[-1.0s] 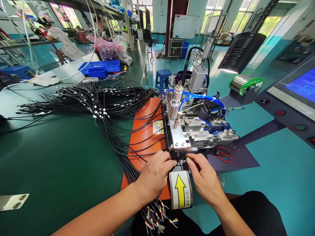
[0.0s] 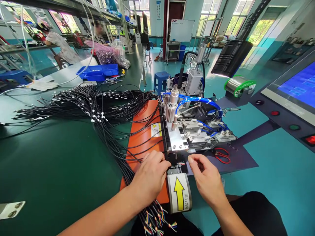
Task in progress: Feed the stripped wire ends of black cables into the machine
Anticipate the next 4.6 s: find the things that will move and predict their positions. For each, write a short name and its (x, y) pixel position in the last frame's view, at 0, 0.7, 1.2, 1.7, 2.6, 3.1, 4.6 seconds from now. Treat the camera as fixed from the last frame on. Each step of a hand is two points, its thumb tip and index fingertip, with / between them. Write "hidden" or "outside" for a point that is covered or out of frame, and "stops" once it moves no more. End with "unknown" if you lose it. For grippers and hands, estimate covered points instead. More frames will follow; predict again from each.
black cable with stripped wire ends: (174, 165) (151, 160) stops
bunch of black cables with metal connectors: hidden (150, 101) (149, 93) (148, 84) (163, 159) (163, 161) (143, 97)
left hand: (167, 168)/(171, 170) (157, 104)/(154, 101) unknown
right hand: (191, 159)/(188, 162) (166, 184)/(162, 183) unknown

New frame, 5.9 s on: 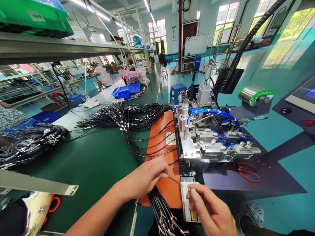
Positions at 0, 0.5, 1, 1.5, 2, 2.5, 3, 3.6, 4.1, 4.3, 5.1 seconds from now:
black cable with stripped wire ends: (173, 180) (197, 181) (192, 176) (193, 176) (193, 176) (194, 176) (192, 176) (192, 176) (191, 172) stops
left hand: (165, 174)/(169, 178) (192, 180)/(194, 181) (188, 179)/(187, 185) (188, 179)/(187, 186) (189, 181)/(187, 187) (189, 181)/(186, 188) (188, 179)/(187, 186) (188, 179)/(187, 186) (183, 175)/(190, 173) stops
right hand: (194, 194)/(188, 190) (218, 188)/(213, 181) (210, 189)/(204, 179) (206, 187)/(202, 180) (206, 186)/(203, 181) (206, 185)/(202, 181) (200, 184)/(197, 186) (201, 173)/(198, 179) (199, 168)/(197, 175) stops

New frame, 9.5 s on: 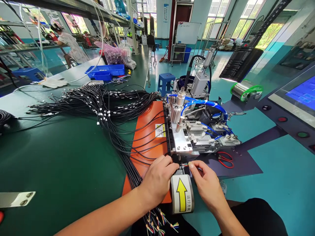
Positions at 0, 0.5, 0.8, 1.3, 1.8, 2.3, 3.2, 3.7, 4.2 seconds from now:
black cable with stripped wire ends: (181, 165) (179, 164) (178, 165) (177, 164) (154, 151) stops
black cable with stripped wire ends: hidden hidden hidden hidden hidden (138, 175) (186, 177) (185, 169) (184, 168)
left hand: (174, 170)/(179, 169) (173, 168)/(176, 169) (172, 168)/(171, 173) (168, 170)/(172, 171) (122, 135)/(128, 135) (127, 170)/(138, 172) (183, 178)/(185, 181) (183, 173)/(182, 176) (182, 172)/(181, 176)
right hand: (189, 163)/(187, 167) (187, 161)/(185, 169) (186, 161)/(186, 169) (194, 164)/(193, 169) (146, 201)/(147, 199) (148, 183)/(147, 187) (206, 176)/(199, 173) (200, 181)/(195, 173) (194, 184)/(189, 172)

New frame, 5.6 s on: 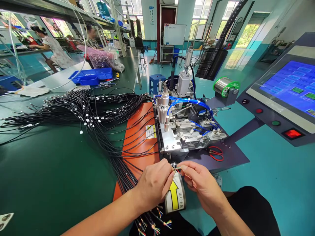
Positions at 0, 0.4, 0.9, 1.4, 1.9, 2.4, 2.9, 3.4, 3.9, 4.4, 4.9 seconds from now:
black cable with stripped wire ends: (175, 169) (175, 170) (174, 169) (175, 169) (174, 165) (173, 163) stops
left hand: (173, 173)/(172, 178) (173, 174)/(172, 178) (173, 173)/(172, 177) (174, 173)/(172, 178) (169, 172)/(175, 170) (165, 171)/(172, 168) stops
right hand: (180, 166)/(178, 170) (178, 167)/(181, 176) (180, 168)/(177, 174) (181, 166)/(179, 173) (180, 162)/(179, 168) (178, 160)/(177, 167) (178, 160)/(177, 167) (178, 160)/(177, 168) (178, 160)/(177, 167) (178, 160)/(177, 165) (178, 165)/(177, 171)

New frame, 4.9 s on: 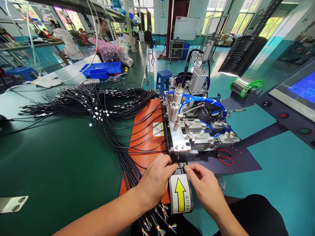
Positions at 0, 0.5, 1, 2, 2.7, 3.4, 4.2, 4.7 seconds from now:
black cable with stripped wire ends: (179, 165) (179, 165) (179, 165) (157, 160) stops
black cable with stripped wire ends: hidden hidden hidden hidden (151, 181) (186, 173) stops
left hand: (173, 169)/(179, 169) (174, 170)/(179, 169) (173, 169)/(179, 170) (151, 148)/(157, 148) (138, 169)/(140, 178) (184, 176)/(183, 179) (182, 175)/(180, 179) (182, 174)/(182, 178)
right hand: (186, 166)/(184, 172) (187, 164)/(186, 172) (185, 160)/(185, 167) (171, 193)/(168, 193) (155, 206)/(157, 203) (199, 182)/(196, 175) (194, 180)/(189, 169) (194, 179)/(190, 173)

